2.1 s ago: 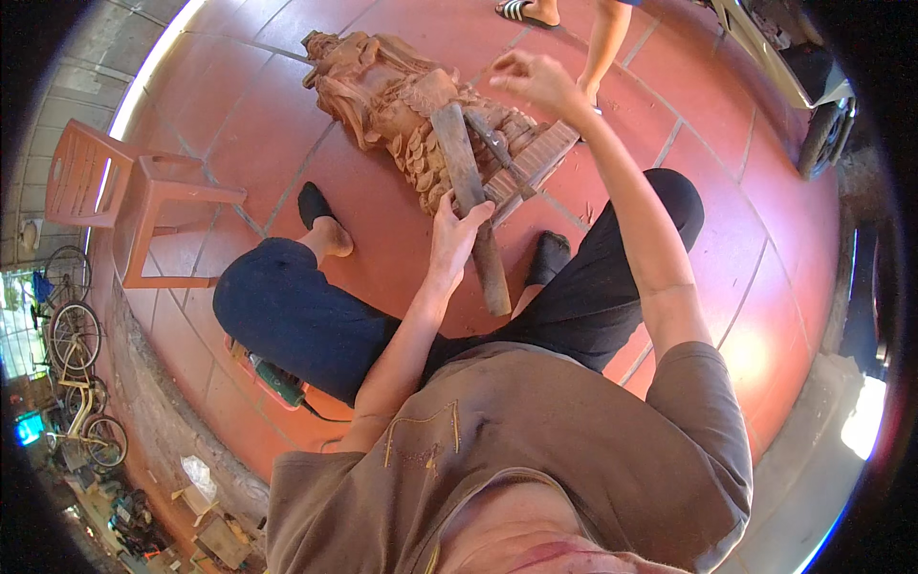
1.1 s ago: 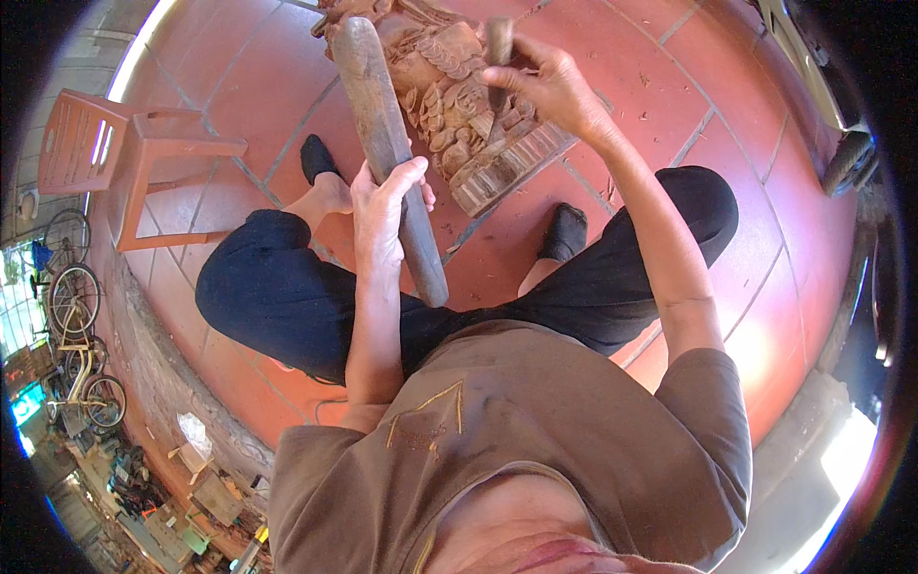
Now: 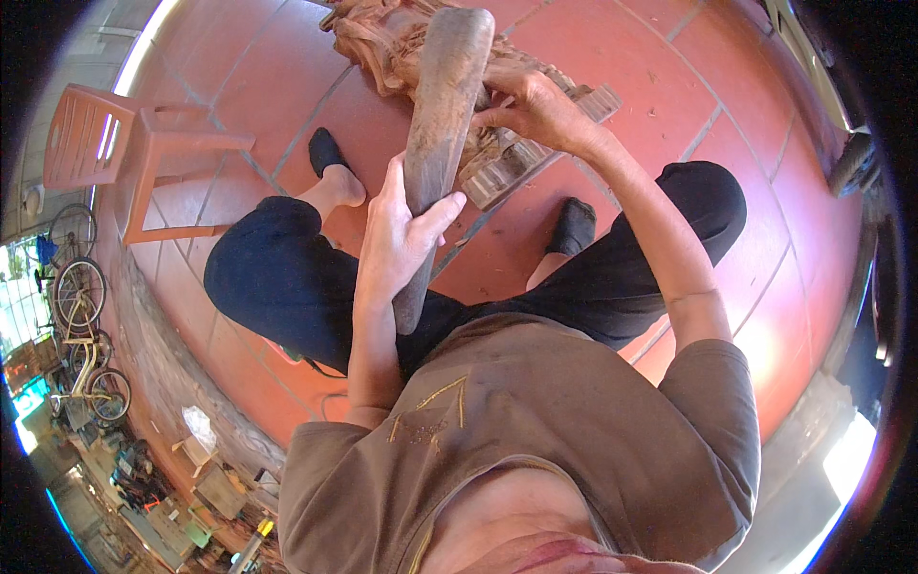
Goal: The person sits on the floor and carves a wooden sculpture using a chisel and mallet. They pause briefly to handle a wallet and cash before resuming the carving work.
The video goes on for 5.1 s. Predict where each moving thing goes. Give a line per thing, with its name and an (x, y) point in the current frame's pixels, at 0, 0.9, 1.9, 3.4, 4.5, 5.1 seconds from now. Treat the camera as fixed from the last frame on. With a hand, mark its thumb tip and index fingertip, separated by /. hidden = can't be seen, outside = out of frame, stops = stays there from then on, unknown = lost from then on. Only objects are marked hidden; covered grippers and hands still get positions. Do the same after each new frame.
long wooden mallet: (432, 165) (425, 173) (403, 137) (394, 159) (397, 161) (398, 153)
wood-handled chisel: (489, 100) (493, 114) (493, 106) (471, 123) (478, 99) (477, 103)
left hand: (459, 197)/(433, 159) (448, 193)/(420, 165) (442, 174)/(406, 146) (422, 188)/(398, 163) (429, 179)/(401, 154) (429, 173)/(393, 147)
right hand: (477, 120)/(471, 87) (480, 128)/(485, 105) (487, 124)/(485, 96) (471, 142)/(462, 109) (474, 111)/(475, 84) (473, 119)/(466, 84)

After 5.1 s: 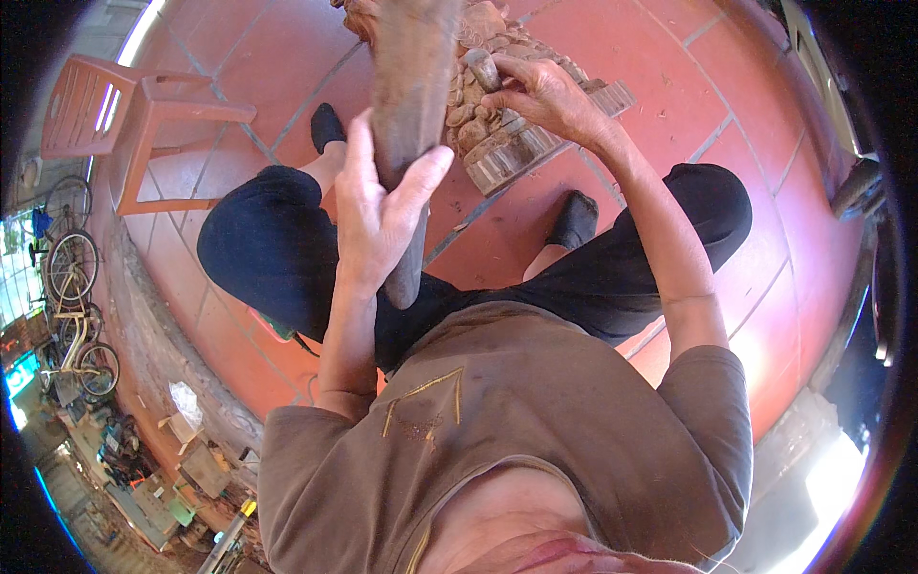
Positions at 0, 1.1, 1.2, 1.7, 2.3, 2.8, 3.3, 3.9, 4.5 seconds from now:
long wooden mallet: (409, 129) (411, 127) (413, 126) (434, 131) (411, 131) (406, 118) (393, 112) (426, 127) (421, 142)
wood-handled chisel: (493, 86) (508, 82) (508, 82) (502, 90) (547, 53) (500, 84) (498, 85) (532, 60) (502, 76)
left hand: (440, 152)/(403, 123) (447, 154)/(413, 115) (449, 153)/(413, 116) (464, 155)/(430, 120) (441, 151)/(416, 129) (447, 144)/(410, 116) (447, 140)/(401, 119) (451, 150)/(429, 136) (441, 143)/(433, 139)
right hand: (485, 103)/(482, 68) (499, 93)/(505, 71) (500, 93)/(508, 73) (494, 104)/(493, 73) (534, 61)/(540, 44) (493, 96)/(505, 75) (493, 98)/(486, 62) (526, 72)/(534, 55) (497, 86)/(496, 57)

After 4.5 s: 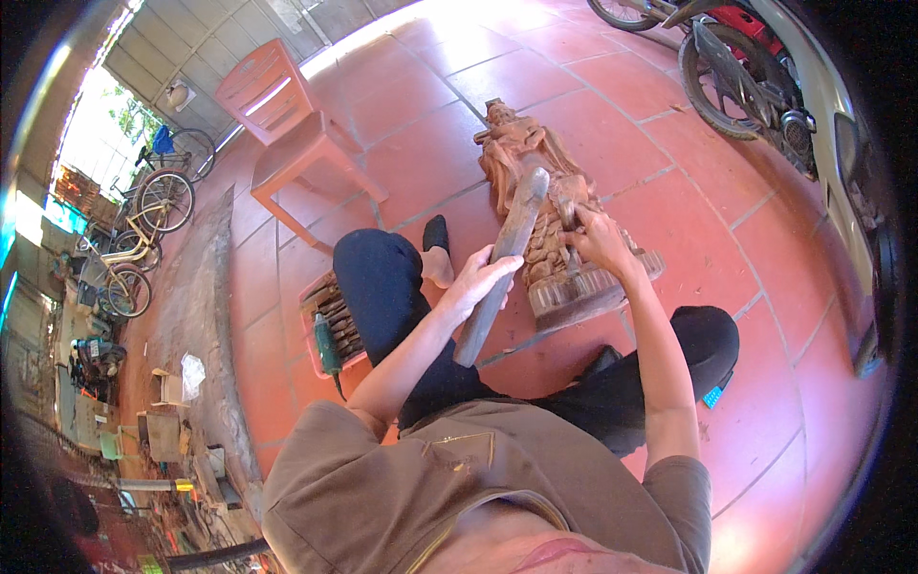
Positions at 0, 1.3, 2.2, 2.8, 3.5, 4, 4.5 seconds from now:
long wooden mallet: (506, 255) (496, 304) (501, 286) (493, 253) stops
wood-handled chisel: (572, 230) (583, 209) (561, 231) (550, 237) (570, 230) (561, 235) (556, 237)
left hand: (519, 258)/(515, 258) (512, 291)/(507, 298) (516, 287)/(508, 288) (513, 271)/(491, 251) stops
right hand: (567, 236)/(572, 215) (575, 218)/(582, 208) (552, 236)/(560, 225) (543, 248)/(554, 233) (562, 239)/(576, 225) (552, 243)/(561, 227) (552, 248)/(552, 226)

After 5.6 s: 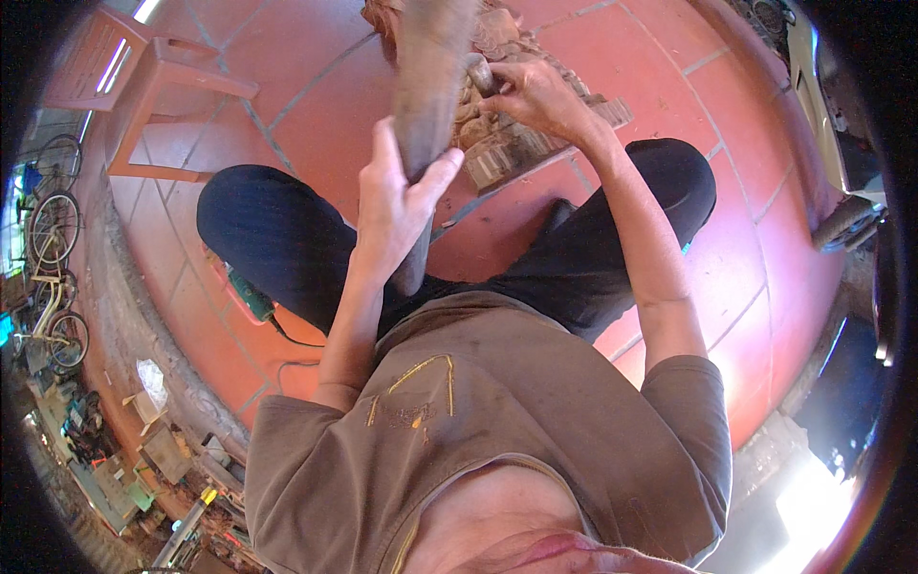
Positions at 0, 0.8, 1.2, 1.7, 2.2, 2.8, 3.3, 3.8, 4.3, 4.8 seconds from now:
long wooden mallet: (423, 135) (411, 142) (409, 143) (404, 145) (400, 152) (400, 150) (393, 137) (374, 130) (379, 124) (387, 134)
wood-handled chisel: (489, 89) (525, 67) (497, 82) (482, 94) (509, 61) (482, 91) (481, 91) (478, 96) (479, 93) (528, 66)
left hand: (453, 154)/(418, 131) (442, 159)/(415, 141) (439, 159)/(414, 143) (429, 155)/(411, 147) (421, 148)/(409, 149) (422, 153)/(408, 149) (422, 150)/(404, 140) (410, 148)/(385, 132) (423, 151)/(388, 133) (420, 154)/(395, 139)
right hand: (485, 102)/(479, 68) (514, 77)/(525, 60) (488, 93)/(501, 79) (478, 105)/(478, 79) (498, 69)/(507, 50) (475, 105)/(481, 78) (478, 106)/(477, 78) (478, 111)/(470, 81) (478, 110)/(473, 79) (518, 76)/(530, 59)

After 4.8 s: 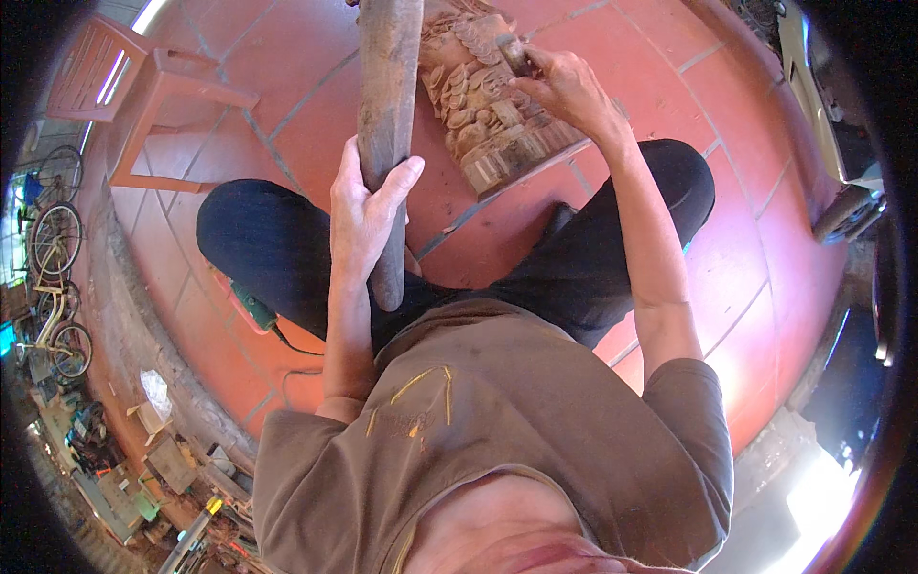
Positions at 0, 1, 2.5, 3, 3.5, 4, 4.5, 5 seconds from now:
long wooden mallet: (384, 141) (396, 152) (372, 153) (375, 165) (378, 164) (364, 153) (354, 147) (395, 160)
wood-handled chisel: (522, 69) (458, 104) (464, 107) (448, 116) (469, 90) (460, 107) (452, 110) (488, 67)
left hand: (418, 160)/(392, 145) (418, 156)/(406, 157) (400, 172)/(377, 160) (400, 191)/(375, 178) (404, 184)/(387, 178) (395, 175)/(374, 166) (382, 169)/(366, 165) (421, 175)/(400, 168)
right hand: (513, 79)/(524, 62) (453, 121)/(462, 96) (461, 123)/(462, 99) (451, 135)/(437, 104) (462, 105)/(468, 85) (456, 123)/(459, 97) (455, 127)/(445, 96) (478, 77)/(490, 60)

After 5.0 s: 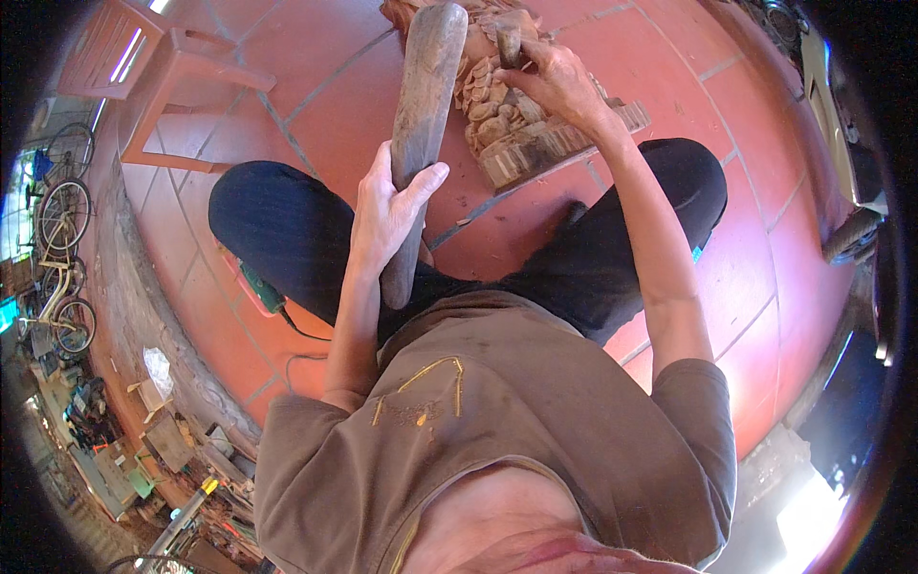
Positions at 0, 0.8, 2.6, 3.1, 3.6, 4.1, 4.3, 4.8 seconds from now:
long wooden mallet: (415, 151) (451, 167) (478, 167) (461, 170) (439, 169) (441, 171) (442, 172) (406, 137)
wood-handled chisel: (512, 63) (511, 76) (511, 79) (512, 73) (527, 60) (498, 85) (494, 89) (486, 105)
left hand: (441, 167)/(419, 159) (468, 170)/(464, 170) (492, 180)/(474, 171) (477, 176)/(467, 171) (457, 168)/(449, 170) (461, 170)/(450, 175) (459, 172)/(449, 176) (435, 161)/(414, 143)
right hand: (502, 72)/(514, 56) (500, 86)/(507, 68) (501, 97)/(505, 79) (500, 88)/(519, 75) (514, 72)/(524, 56) (492, 100)/(501, 82) (487, 107)/(496, 83) (487, 124)/(475, 90)

